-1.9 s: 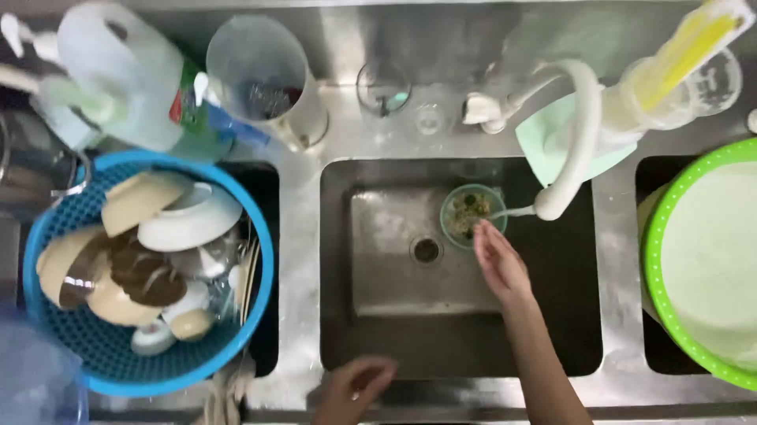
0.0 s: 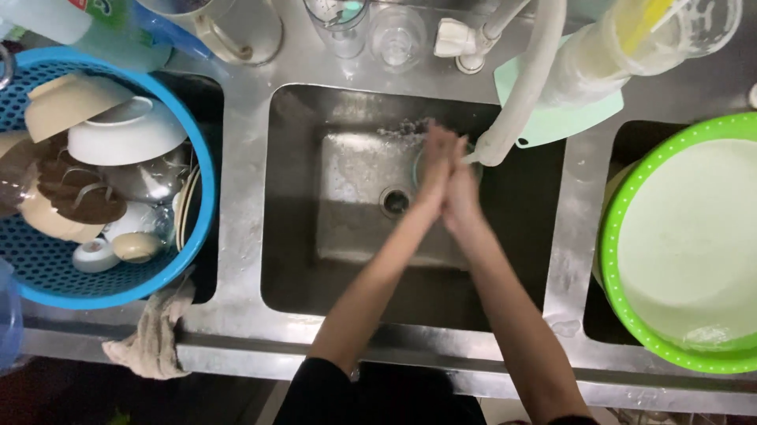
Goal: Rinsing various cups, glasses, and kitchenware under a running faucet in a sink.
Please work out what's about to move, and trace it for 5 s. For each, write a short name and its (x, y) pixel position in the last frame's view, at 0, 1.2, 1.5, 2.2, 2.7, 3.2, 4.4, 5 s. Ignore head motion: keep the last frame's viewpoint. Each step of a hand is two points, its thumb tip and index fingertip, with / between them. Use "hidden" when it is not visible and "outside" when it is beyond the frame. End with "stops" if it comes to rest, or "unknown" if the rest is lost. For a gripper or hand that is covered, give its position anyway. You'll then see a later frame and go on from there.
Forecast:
left hand: (443, 132)/(432, 120) (484, 124)/(493, 124) (422, 154)/(426, 139) (415, 172)/(423, 167) (430, 171)/(435, 175) (461, 167)/(457, 165) (390, 146)/(387, 145) (312, 196)/(316, 195)
right hand: (449, 139)/(429, 135) (474, 141)/(465, 151) (438, 139)/(432, 149) (448, 128)/(429, 147) (440, 142)/(424, 176) (469, 142)/(452, 157) (438, 139)/(435, 141) (404, 99)/(417, 68)

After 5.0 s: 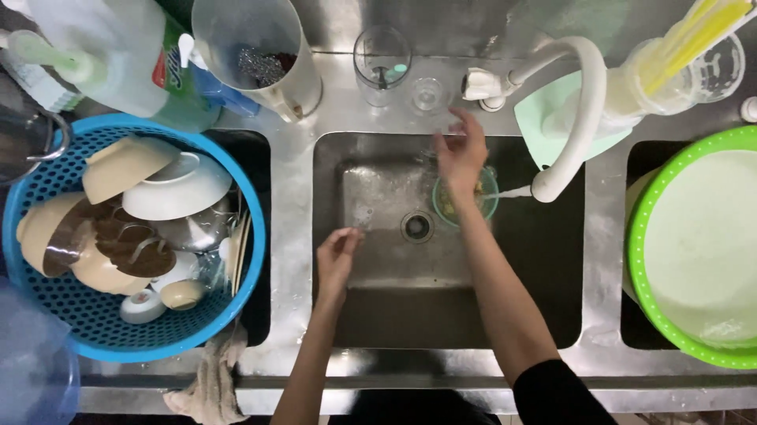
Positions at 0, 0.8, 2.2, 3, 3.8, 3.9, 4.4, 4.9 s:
clear plastic dome-shaped cup: (427, 93) (500, 183) (477, 199) (494, 192) (488, 194) (499, 209) (474, 174) (485, 195)
left hand: (357, 231)/(359, 230) (527, 205)/(496, 160) (466, 168)/(462, 168) (496, 157)/(474, 180) (495, 187)/(485, 178) (510, 208)/(505, 196) (483, 205)/(472, 177) (481, 189)/(476, 185)
right hand: (438, 138)/(451, 111) (503, 206)/(501, 197) (495, 188)/(503, 169) (531, 169)/(527, 180) (525, 190)/(515, 190) (526, 189)/(513, 190) (498, 185)/(484, 189) (547, 199)/(548, 187)

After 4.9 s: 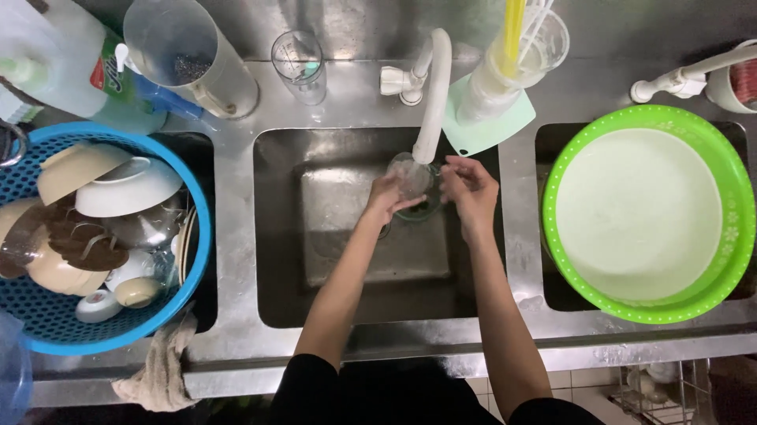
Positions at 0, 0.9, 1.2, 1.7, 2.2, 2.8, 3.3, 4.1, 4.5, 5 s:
clear plastic dome-shaped cup: (408, 176) (377, 168) (399, 172) (420, 175) (408, 174) (370, 162) (437, 160) (386, 177) (402, 181) (404, 175)
small clear plastic cup: hidden hidden hidden hidden hidden hidden hidden (411, 163) (435, 174) (444, 160)
left hand: (405, 171)/(405, 170) (377, 192)/(358, 145) (397, 184)/(377, 164) (418, 174)/(407, 151) (389, 158)/(388, 162) (370, 174)/(359, 147) (446, 162)/(437, 136) (364, 156)/(377, 172) (385, 157)/(406, 169) (380, 146)/(407, 153)
right hand: (447, 168)/(449, 159) (403, 121)/(390, 149) (429, 148)/(416, 177) (453, 177)/(449, 178) (433, 167)/(433, 166) (411, 135)/(399, 153) (463, 165)/(457, 167) (391, 167)/(405, 144) (415, 177)/(434, 152) (426, 164)/(437, 144)

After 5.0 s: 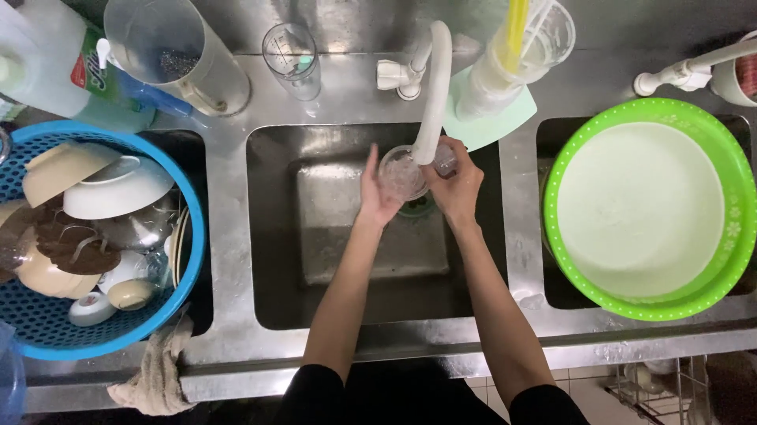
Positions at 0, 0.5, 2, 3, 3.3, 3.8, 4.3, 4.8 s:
clear plastic dome-shaped cup: (402, 174) (402, 168) (380, 189) (281, 238) (295, 247) (352, 242) (435, 245) (526, 184)
small clear plastic cup: (444, 159) (447, 164) (409, 169) (276, 170) (336, 199) (420, 236) (431, 244) (523, 180)
left hand: (377, 145)/(405, 151) (351, 149)/(400, 117) (365, 168)/(384, 169) (234, 228)/(277, 229) (307, 246)/(284, 231) (371, 257)/(351, 222) (425, 262)/(431, 215) (433, 222)/(429, 214)
right hand: (425, 163)/(437, 143) (427, 164)/(440, 150) (396, 177)/(408, 149) (242, 173)/(273, 163) (313, 189)/(316, 187) (401, 235)/(411, 227) (432, 259)/(447, 235) (542, 195)/(550, 182)

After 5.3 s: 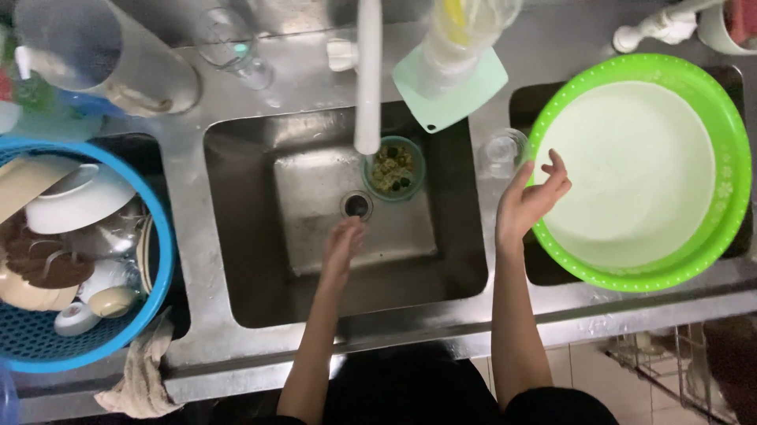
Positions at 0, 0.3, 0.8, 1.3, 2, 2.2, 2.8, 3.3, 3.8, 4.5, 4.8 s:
tall clear drinking glass: (233, 47) (233, 47) (282, 110) (362, 172) (375, 172) (375, 178) (373, 175) (366, 171) (351, 152) (337, 161) (343, 160)
small knife with mint-green handle: (241, 52) (241, 52) (292, 104) (323, 131) (362, 166) (372, 175) (369, 172) (363, 152) (354, 154) (341, 157) (354, 150)
left hand: (354, 222)/(352, 219) (280, 118)/(230, 107) (304, 129)/(258, 79) (370, 196)/(352, 146) (386, 205)/(368, 156) (386, 203)/(373, 156) (382, 203)/(372, 169) (380, 187)/(362, 148) (373, 164)/(331, 127) (354, 178)/(312, 138) (364, 178)/(323, 135)
right hand: (526, 162)/(548, 153) (382, 156)/(382, 142) (352, 155)/(357, 141) (346, 199)/(336, 182) (368, 171)/(371, 169) (368, 164)/(375, 167) (362, 166)/(371, 166) (345, 154)/(356, 151) (362, 152)/(359, 146) (353, 143)/(350, 140) (352, 151)/(353, 138)

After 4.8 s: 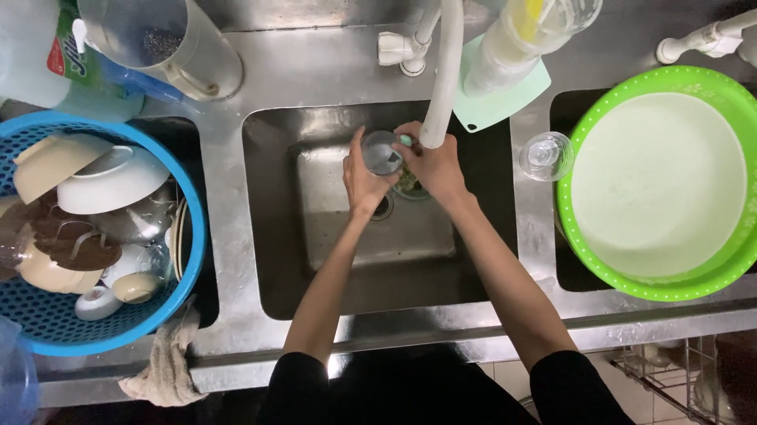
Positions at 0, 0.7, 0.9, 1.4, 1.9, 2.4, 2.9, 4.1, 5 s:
tall clear drinking glass: (382, 153) (395, 139) (402, 137) (407, 153) (404, 164) (385, 168) (371, 172) (411, 163) (414, 156)
small knife with mint-green handle: (401, 143) (533, 221) (544, 229) (532, 224) stops
metal spoon: hidden hidden hidden hidden hidden (422, 174) (411, 183) (450, 88) (450, 93)
left hand: (400, 173)/(361, 127) (411, 158)/(374, 111) (422, 155)/(382, 106) (424, 172)/(392, 119) (421, 186)/(388, 126) (393, 194)/(367, 139) (380, 193)/(353, 147) (418, 192)/(401, 139) (420, 183)/(403, 130)
right hand: (397, 144)/(398, 131) (570, 237)/(572, 241) (565, 252)/(565, 257) (532, 247)/(547, 245) (410, 179)/(400, 174) (407, 175)/(397, 167) (403, 132)/(387, 137) (401, 62)/(387, 38) (397, 54)/(384, 40)

